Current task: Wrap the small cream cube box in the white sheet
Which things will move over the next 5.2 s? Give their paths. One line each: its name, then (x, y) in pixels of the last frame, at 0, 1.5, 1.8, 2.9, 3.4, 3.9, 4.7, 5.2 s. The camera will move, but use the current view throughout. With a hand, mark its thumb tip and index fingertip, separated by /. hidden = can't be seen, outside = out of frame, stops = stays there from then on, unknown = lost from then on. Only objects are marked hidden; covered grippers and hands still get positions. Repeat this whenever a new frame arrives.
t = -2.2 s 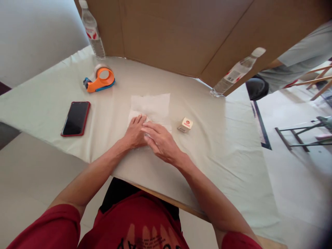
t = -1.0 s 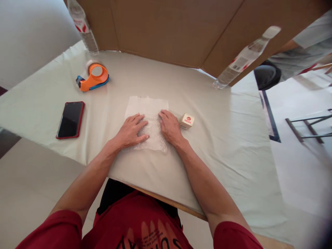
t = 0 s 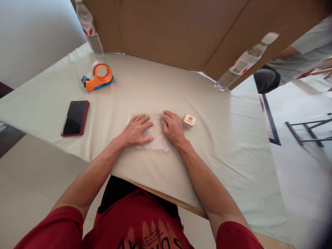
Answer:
small cream cube box with red logo: (189, 122) (182, 126) (155, 122) (151, 123) stops
white translucent wrapping sheet: (152, 129) (152, 130) (150, 131) (150, 123) (150, 123) (150, 121) (149, 113) (149, 113)
left hand: (151, 138)/(152, 124) (152, 137)/(151, 115) (152, 138)/(151, 111) (140, 129)/(148, 111) (145, 127)/(150, 115) (143, 127)/(150, 115) (148, 124)/(146, 120) (146, 120)/(146, 120)
right hand: (163, 121)/(159, 117) (177, 131)/(177, 119) (156, 128)/(152, 117) (151, 128)/(151, 115) (154, 127)/(154, 114) (150, 149)/(152, 143) (153, 120)/(154, 122) (154, 118)/(158, 120)

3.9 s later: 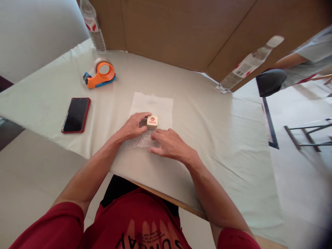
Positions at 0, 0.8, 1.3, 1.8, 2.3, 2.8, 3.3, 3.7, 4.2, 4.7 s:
small cream cube box with red logo: (152, 122) (151, 122) (152, 121) (153, 125) (153, 127) (153, 127) (150, 128) (146, 126) (144, 125) (144, 127)
white translucent wrapping sheet: (151, 120) (151, 113) (151, 112) (153, 115) (153, 117) (153, 118) (153, 114) (150, 116) stops
left hand: (144, 127)/(151, 115) (149, 123)/(148, 119) (147, 119)/(147, 120) (148, 122)/(146, 123) (149, 124)/(146, 125) (150, 123)/(147, 123) (150, 123)/(147, 123) (138, 121)/(139, 119) (137, 119)/(131, 116) (137, 122)/(130, 124)
right hand: (151, 148)/(153, 143) (154, 119)/(155, 121) (156, 117)/(159, 120) (155, 121)/(159, 123) (156, 122)/(160, 124) (158, 121)/(162, 123) (152, 127)/(151, 128) (151, 129)/(148, 128) (146, 129)/(147, 128) (145, 129)/(147, 129)

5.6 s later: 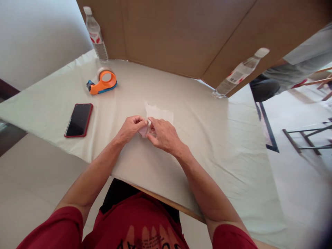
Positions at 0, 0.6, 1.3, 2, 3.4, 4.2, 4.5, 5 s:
small cream cube box with red logo: (148, 130) (154, 132) (157, 132) (158, 131) (157, 132) (156, 134) (155, 134) (154, 130)
white translucent wrapping sheet: (155, 120) (159, 120) (162, 125) (161, 123) (158, 123) (154, 121) stops
left hand: (148, 123)/(144, 125) (150, 130)/(153, 130) (151, 130)/(156, 128) (151, 131)/(156, 130) (152, 131)/(156, 131) (153, 130)/(152, 124) (151, 130)/(153, 127) (152, 130)/(155, 123)
right hand: (149, 134)/(147, 123) (160, 131)/(153, 120) (168, 131)/(173, 127) (165, 130)/(170, 124) (160, 123)/(166, 114) (156, 134)/(154, 115) (159, 132)/(157, 115) (160, 122)/(158, 112)

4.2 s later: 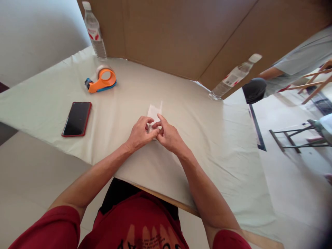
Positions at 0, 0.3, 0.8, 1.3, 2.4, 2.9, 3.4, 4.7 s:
white translucent wrapping sheet: (155, 121) (155, 122) (155, 123) (155, 123) (157, 121) (157, 124) (155, 127) (153, 131)
left hand: (154, 130)/(153, 124) (152, 130)/(154, 126) (152, 130)/(156, 122) (152, 130)/(159, 126) (153, 130)/(159, 126) (152, 129)/(152, 127) (152, 129)/(152, 116) (148, 134)/(154, 126)
right hand: (157, 133)/(155, 115) (160, 131)/(158, 115) (160, 121)/(159, 111) (163, 119)/(161, 113) (157, 112)/(158, 110) (156, 117)/(159, 119) (158, 127)/(157, 126) (158, 135)/(153, 131)

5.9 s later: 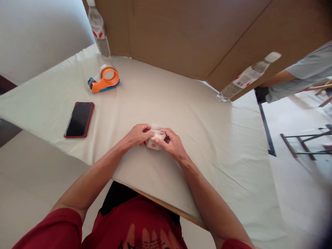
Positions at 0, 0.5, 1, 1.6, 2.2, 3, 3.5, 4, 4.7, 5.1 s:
left hand: (154, 134)/(152, 136) (153, 132)/(147, 137) (152, 132)/(150, 131) (151, 129)/(149, 128) (157, 138)/(156, 122) (159, 140)/(159, 133) (158, 139)/(157, 138) (157, 139)/(156, 139) (156, 136)/(155, 137) (154, 133)/(154, 135)
right hand: (153, 139)/(155, 134) (153, 140)/(154, 136) (155, 138)/(155, 131) (157, 134)/(162, 123) (163, 130)/(164, 126) (161, 131)/(161, 134) (159, 133)/(160, 137) (159, 134)/(159, 139) (158, 137)/(155, 137) (157, 136)/(153, 134)

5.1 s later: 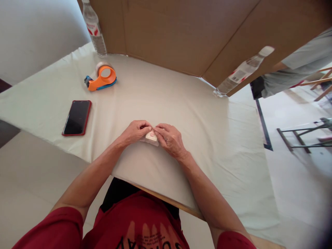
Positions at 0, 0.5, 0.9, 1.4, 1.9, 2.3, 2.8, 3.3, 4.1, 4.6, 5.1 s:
left hand: (152, 129)/(152, 131) (150, 124)/(150, 129) (146, 121)/(147, 124) (147, 124)/(146, 125) (149, 127)/(146, 129) (151, 134)/(150, 129) stops
right hand: (155, 132)/(151, 131) (168, 124)/(164, 123) (167, 125)/(163, 125) (166, 126)/(162, 127) (156, 123)/(154, 120) (154, 125)/(154, 127) (154, 124)/(156, 127) (154, 125)/(155, 128) (154, 126)/(156, 132) stops

